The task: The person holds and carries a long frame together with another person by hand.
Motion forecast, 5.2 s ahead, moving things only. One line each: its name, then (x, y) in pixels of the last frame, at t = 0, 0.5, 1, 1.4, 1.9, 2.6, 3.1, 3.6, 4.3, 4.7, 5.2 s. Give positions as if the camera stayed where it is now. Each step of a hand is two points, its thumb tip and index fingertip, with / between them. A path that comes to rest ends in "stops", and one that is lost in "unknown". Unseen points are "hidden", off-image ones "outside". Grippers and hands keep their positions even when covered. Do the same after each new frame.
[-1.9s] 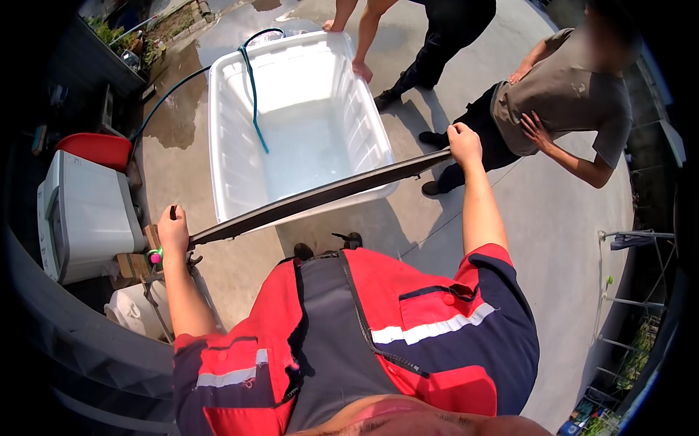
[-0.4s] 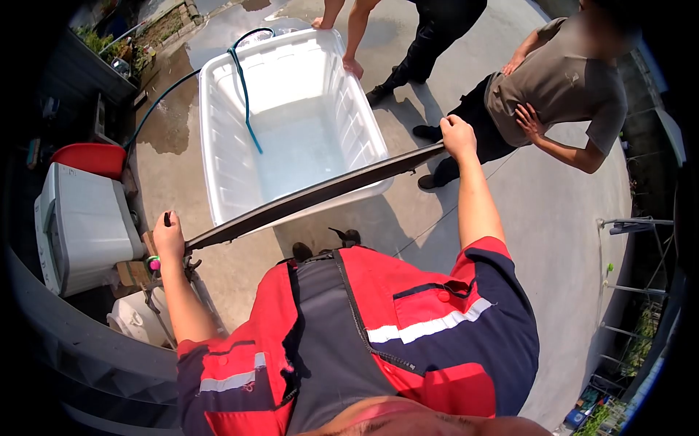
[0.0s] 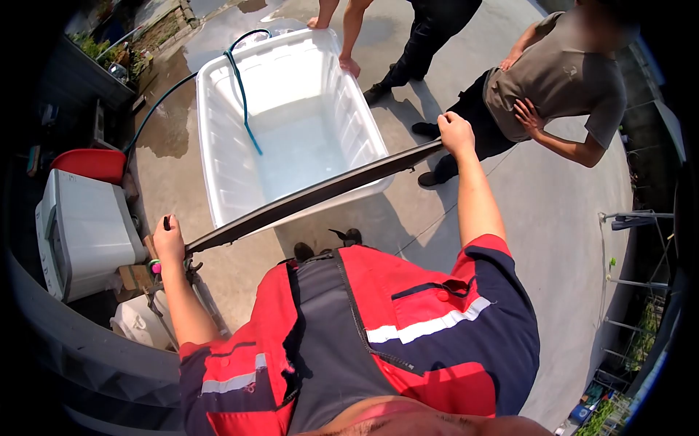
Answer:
long dark metal frame panel: (316, 194) (317, 194) (316, 194) (316, 195) (317, 195) (318, 194) (306, 198) (444, 136) (320, 188) stops
right hand: (441, 117)/(442, 120) (442, 117)/(443, 120) (443, 117)/(443, 120) (442, 117)/(443, 120) (442, 117)/(443, 119) (442, 117)/(445, 119) (373, 152)/(379, 136) (335, 359)/(326, 365) (377, 372)/(371, 380) (449, 384)/(451, 391) (440, 382)/(442, 390)

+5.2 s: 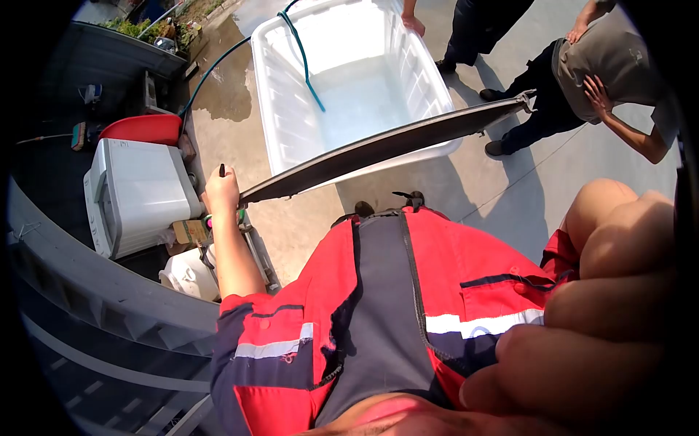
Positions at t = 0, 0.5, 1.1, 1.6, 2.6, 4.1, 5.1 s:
long dark metal frame panel: (377, 147) (375, 149) (381, 145) (384, 146) (376, 146) (349, 161) (356, 160)
right hand: (489, 370)/(492, 381) (532, 368)/(541, 375) (523, 56)/(532, 46) (513, 71)/(515, 70) (512, 66)/(511, 67) (521, 72)/(520, 72) (521, 74)/(521, 77)

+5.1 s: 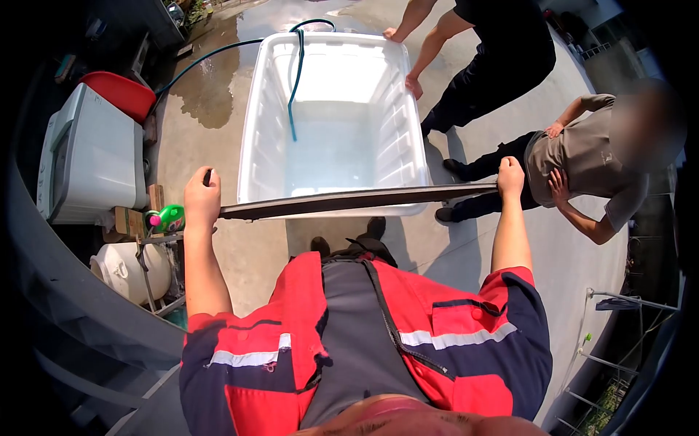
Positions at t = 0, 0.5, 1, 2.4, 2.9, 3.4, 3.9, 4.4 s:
long dark metal frame panel: (360, 199) (362, 199) (364, 199) (365, 199) (369, 199) (376, 201) stops

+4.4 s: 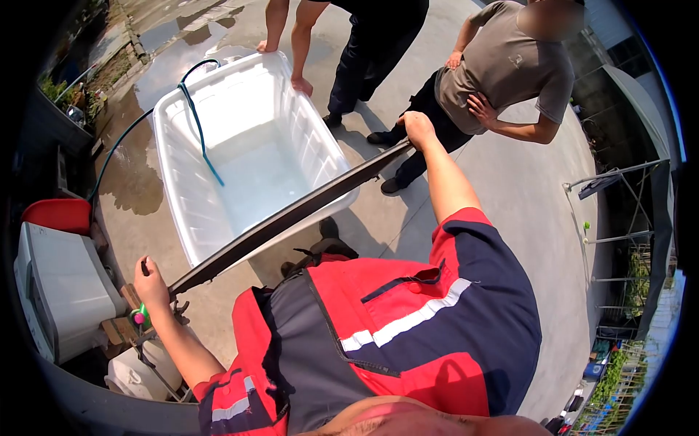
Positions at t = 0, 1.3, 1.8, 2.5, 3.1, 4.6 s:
long dark metal frame panel: (293, 216) (276, 222) (269, 226) stops

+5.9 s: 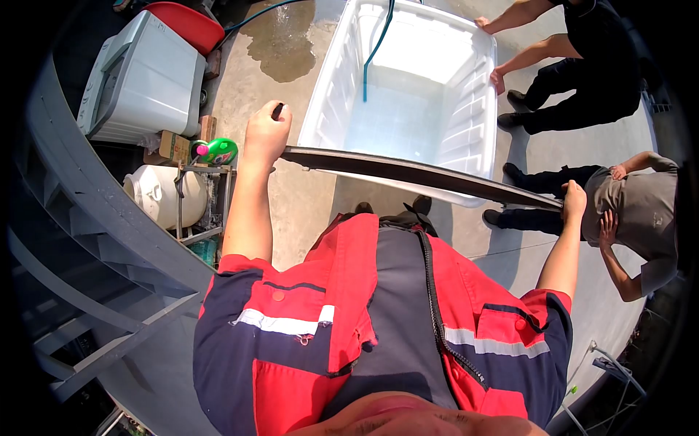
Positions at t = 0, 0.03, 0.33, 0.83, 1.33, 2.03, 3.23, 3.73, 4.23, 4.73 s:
long dark metal frame panel: (422, 174) (422, 175) (421, 174) (434, 178) (444, 180) (446, 181) (448, 182) (452, 184) (427, 178) (447, 184)

